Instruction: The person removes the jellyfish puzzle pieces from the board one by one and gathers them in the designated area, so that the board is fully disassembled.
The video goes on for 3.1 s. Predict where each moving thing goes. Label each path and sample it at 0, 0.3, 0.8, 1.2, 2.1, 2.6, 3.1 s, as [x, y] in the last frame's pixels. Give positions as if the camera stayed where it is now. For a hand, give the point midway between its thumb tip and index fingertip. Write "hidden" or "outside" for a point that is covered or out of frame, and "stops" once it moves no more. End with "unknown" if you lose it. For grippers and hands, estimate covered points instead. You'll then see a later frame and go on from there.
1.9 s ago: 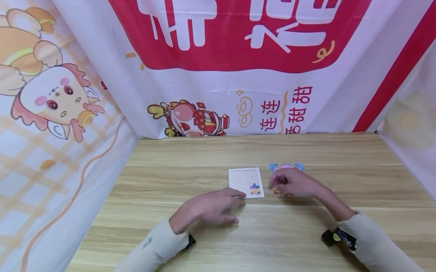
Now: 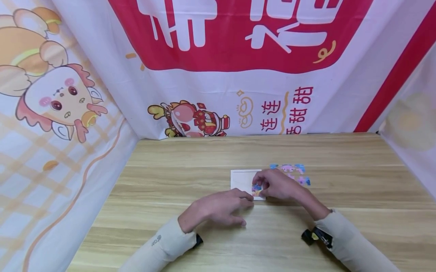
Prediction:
blue and orange puzzle piece: [257, 190] [258, 191] [261, 191] [269, 191] [295, 193] [307, 193] hidden
right hand: [253, 190] [253, 186] [257, 186] [265, 186] [290, 186] [300, 187] unknown

